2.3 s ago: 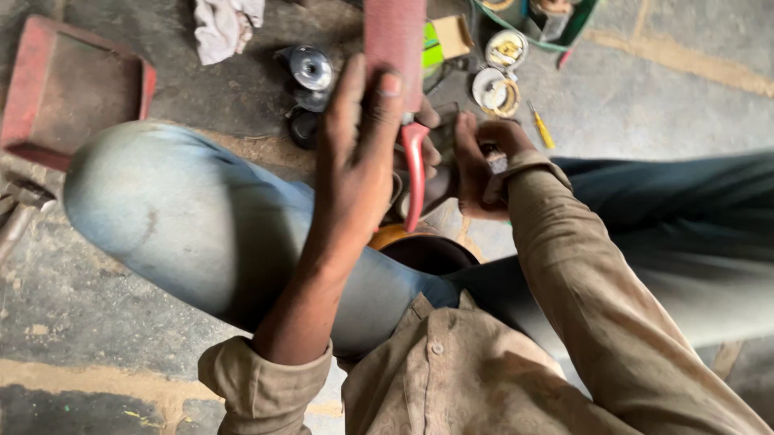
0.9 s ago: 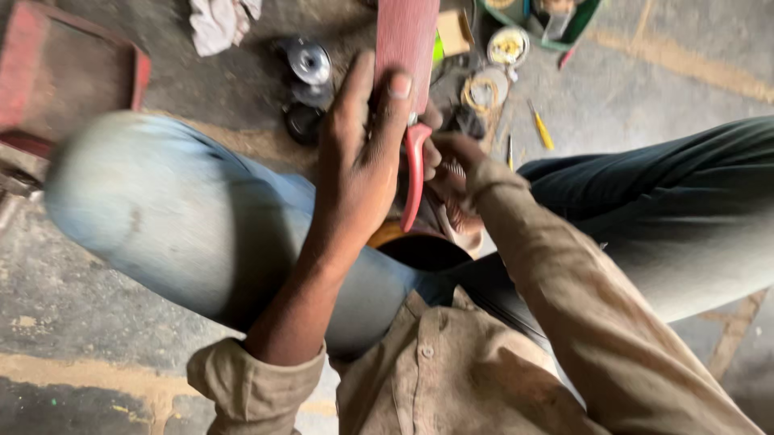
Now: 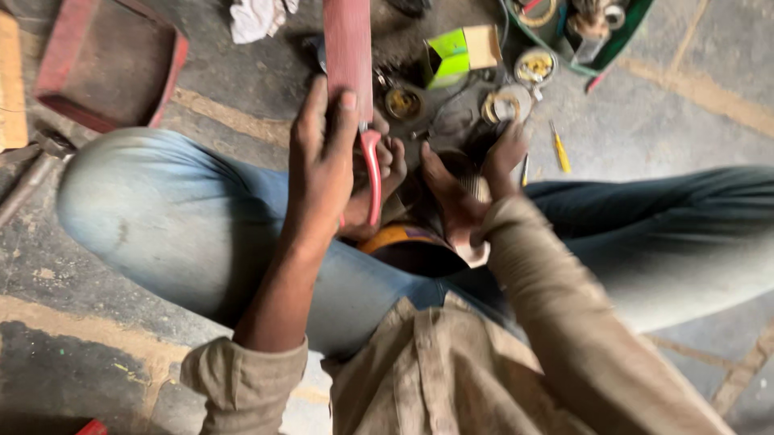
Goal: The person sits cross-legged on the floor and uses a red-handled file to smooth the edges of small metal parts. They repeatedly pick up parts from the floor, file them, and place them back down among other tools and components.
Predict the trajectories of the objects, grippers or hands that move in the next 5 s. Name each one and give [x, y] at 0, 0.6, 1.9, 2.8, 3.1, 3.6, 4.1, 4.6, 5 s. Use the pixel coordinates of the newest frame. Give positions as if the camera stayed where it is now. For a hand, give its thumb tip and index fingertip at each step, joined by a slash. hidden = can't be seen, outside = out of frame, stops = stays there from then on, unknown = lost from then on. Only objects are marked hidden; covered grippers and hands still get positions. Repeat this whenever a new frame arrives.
reddish sandpaper strip: [347, 54] [385, 60] [429, 97] [443, 107] [440, 110] [446, 99] [452, 98] [454, 118] [431, 91]
red-handled pliers: [369, 145] [399, 179] [413, 174] [422, 175] [419, 179] [424, 175] [427, 175] [429, 181] [416, 161]
small flat metal strip: hidden hidden [430, 133] hidden hidden hidden [446, 136] [474, 110] [514, 100]
left hand: [353, 93]/[363, 105] [382, 132]/[388, 145] [414, 139]/[408, 129] [430, 140]/[424, 135] [431, 136]/[424, 126] [433, 130]/[429, 134] [434, 131]/[431, 138] [435, 141]/[432, 140] [422, 121]/[423, 133]
right hand: [492, 112]/[497, 116] [482, 81]/[470, 94] [439, 139]/[441, 131] [453, 149]/[451, 150] [460, 160]/[452, 149] [448, 150]/[455, 160] [452, 144]/[462, 156] [468, 136]/[469, 147] [526, 104]/[521, 93]

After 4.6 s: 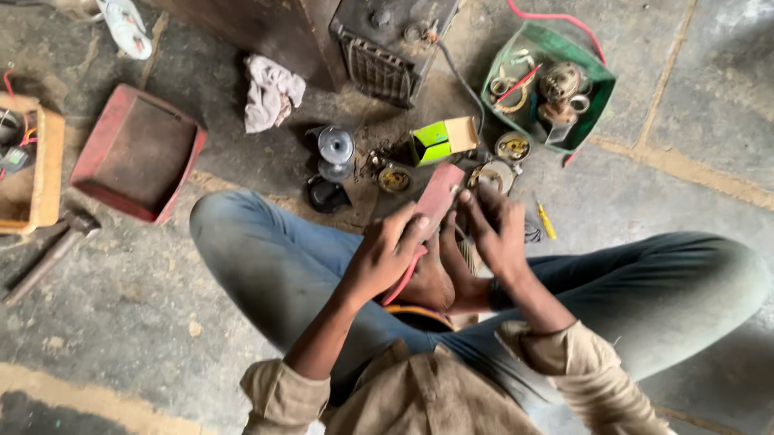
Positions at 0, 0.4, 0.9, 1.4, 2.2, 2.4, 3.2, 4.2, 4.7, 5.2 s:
reddish sandpaper strip: [438, 198] [416, 177] [417, 179] [414, 168] [422, 152] [424, 159] [435, 176] [435, 178] [392, 150] [403, 172]
red-handled pliers: [417, 255] [404, 237] [407, 238] [408, 231] [415, 225] [413, 232] [419, 240] [419, 239] [390, 226] [403, 250]
small flat metal strip: [457, 188] [488, 185] [513, 184] [510, 177] [434, 191] hidden hidden hidden [474, 185] [482, 203]
left hand: [420, 219]/[420, 216] [408, 203]/[411, 212] [408, 205]/[413, 213] [407, 196]/[414, 208] [415, 186]/[421, 196] [414, 193]/[418, 203] [421, 205]/[421, 209] [424, 205]/[427, 199] [387, 190]/[392, 200] [398, 214]/[402, 222]
right hand: [453, 212]/[455, 220] [498, 189]/[495, 179] [515, 194]/[516, 175] [510, 189]/[510, 168] [456, 218]/[437, 200] [453, 218]/[436, 198] [457, 234]/[444, 220] [463, 207]/[461, 194] [469, 198]/[469, 181] [480, 212]/[473, 201]

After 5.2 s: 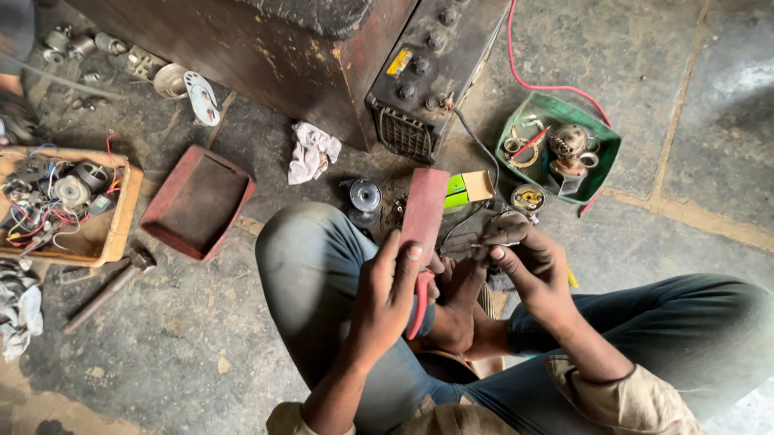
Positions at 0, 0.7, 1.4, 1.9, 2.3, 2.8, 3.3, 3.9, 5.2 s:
reddish sandpaper strip: [423, 211] [427, 200] [459, 211] [465, 201] [464, 200] [469, 201] [467, 202] [473, 202] [476, 214]
red-handled pliers: [423, 282] [426, 267] [444, 268] [454, 259] [455, 256] [464, 252] [461, 252] [465, 253] [466, 264]
small flat metal strip: [497, 244] [502, 238] [462, 244] [470, 247] [481, 255] [490, 255] [485, 239] [472, 230] [470, 238]
left hand: [419, 248]/[423, 257] [423, 239]/[426, 244] [450, 238]/[442, 226] [454, 231]/[451, 236] [452, 233]/[453, 238] [458, 233]/[464, 236] [454, 232]/[457, 231] [460, 232]/[463, 228] [466, 251]/[462, 234]
right hand: [496, 252]/[489, 242] [497, 250]/[496, 231] [476, 254]/[477, 248] [484, 255]/[483, 242] [501, 254]/[512, 267] [509, 253]/[526, 269] [499, 244]/[504, 236] [488, 241]/[491, 237] [489, 247]/[493, 253]

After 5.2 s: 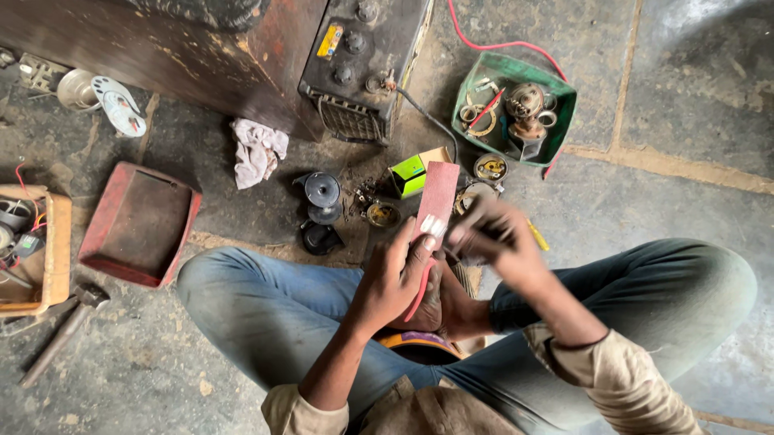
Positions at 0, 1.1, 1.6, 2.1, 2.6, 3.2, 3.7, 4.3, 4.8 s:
reddish sandpaper strip: [437, 201] [426, 204] [418, 202] [363, 186] [329, 185] [388, 188] [453, 201] [442, 220] [403, 309]
red-handled pliers: [428, 266] [422, 268] [418, 266] [391, 229] [400, 245] [394, 265] stops
small flat metal strip: [434, 226] [456, 230] [453, 229] [410, 253] [405, 236] [399, 217] [421, 225] [419, 248] [426, 233]
left hand: [431, 242]/[426, 223] [425, 242]/[427, 245] [417, 239]/[421, 239] [373, 207]/[377, 198] [340, 203]/[339, 201] [394, 219]/[382, 197] [363, 222]/[361, 208] [357, 236]/[365, 247] [358, 245]/[361, 238]
right hand: [454, 233]/[460, 238] [472, 233]/[481, 233] [467, 237]/[474, 232] [422, 250]/[418, 247] [410, 269]/[405, 258] [415, 216]/[414, 214] [440, 236]/[438, 225] [435, 256]/[430, 248] [439, 334]/[424, 321]

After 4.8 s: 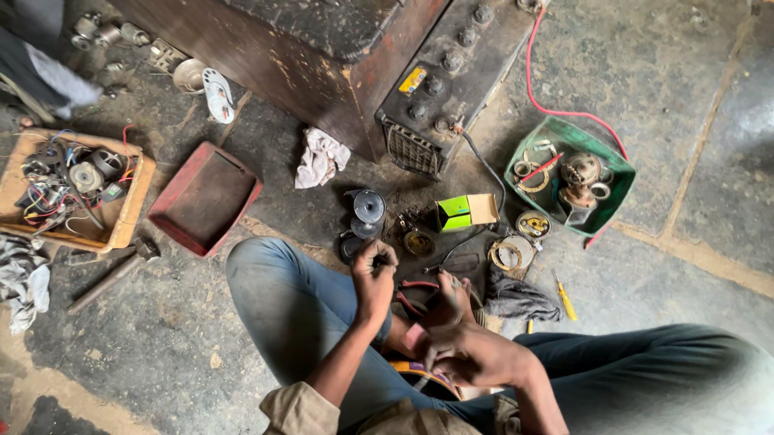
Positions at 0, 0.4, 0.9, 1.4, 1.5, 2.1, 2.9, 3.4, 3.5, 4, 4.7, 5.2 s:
reddish sandpaper strip: [417, 337] [483, 261] [452, 263] [463, 254] [467, 253] [487, 262] [474, 282] [466, 272] [462, 287] [445, 290] [432, 277] [424, 269]
small flat metal strip: [456, 270] [464, 261] hidden hidden hidden [460, 263] [454, 291] [437, 295] [453, 284] [479, 263] [473, 300] [455, 286]
flat metal file with black handle: hidden hidden hidden outside outside [459, 301] [455, 317] [446, 308] [446, 313] [428, 318] [416, 305] [405, 300]
left hand: [388, 265]/[393, 259] [192, 221]/[150, 220] outside outside outside [442, 334]/[446, 296] [441, 355]/[449, 330] [453, 318]/[456, 301] [455, 319]/[460, 305] [442, 314]/[441, 309] [427, 300]/[430, 293] [417, 285]/[419, 278]
right hand: [446, 372]/[435, 355] [472, 276]/[470, 275] [447, 287]/[444, 276] [456, 277]/[455, 268] [459, 275]/[458, 268] [477, 276]/[480, 272] [467, 299]/[466, 296] [457, 295]/[455, 293] [468, 290]/[466, 288] [493, 275]/[491, 272] [478, 302]/[475, 294] [460, 297]/[458, 275]

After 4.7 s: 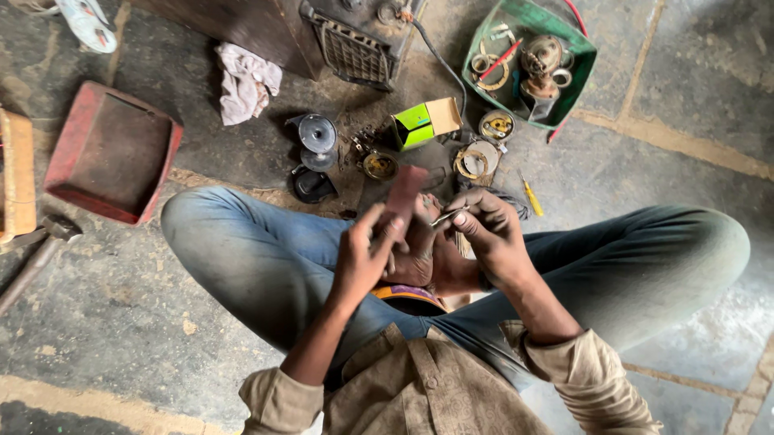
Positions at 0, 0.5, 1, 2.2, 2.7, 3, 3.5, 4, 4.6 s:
reddish sandpaper strip: [402, 201] [391, 193] [421, 210] [428, 206] [424, 207] [424, 202] [412, 199] [404, 195] [396, 193]
small flat metal strip: [447, 216] [428, 206] [433, 223] hidden [449, 185] hidden hidden hidden hidden
flat metal file with black handle: [389, 232] [376, 229] [412, 236] [416, 233] [413, 234] [413, 228] [401, 231] [394, 231] [388, 228]
left hand: [400, 225]/[401, 217] [387, 211]/[387, 204] [417, 232]/[419, 225] [418, 228]/[413, 211] [417, 225]/[415, 210] [414, 224]/[413, 209] [407, 224]/[398, 203] [399, 217]/[388, 200] [392, 215]/[395, 208]
right hand: [453, 218]/[448, 210] [434, 216]/[429, 193] [462, 252]/[431, 218] [463, 243]/[438, 215] [470, 237]/[439, 205] [464, 236]/[437, 205] [454, 231]/[429, 197] [442, 223]/[440, 213] [482, 152]/[473, 133]

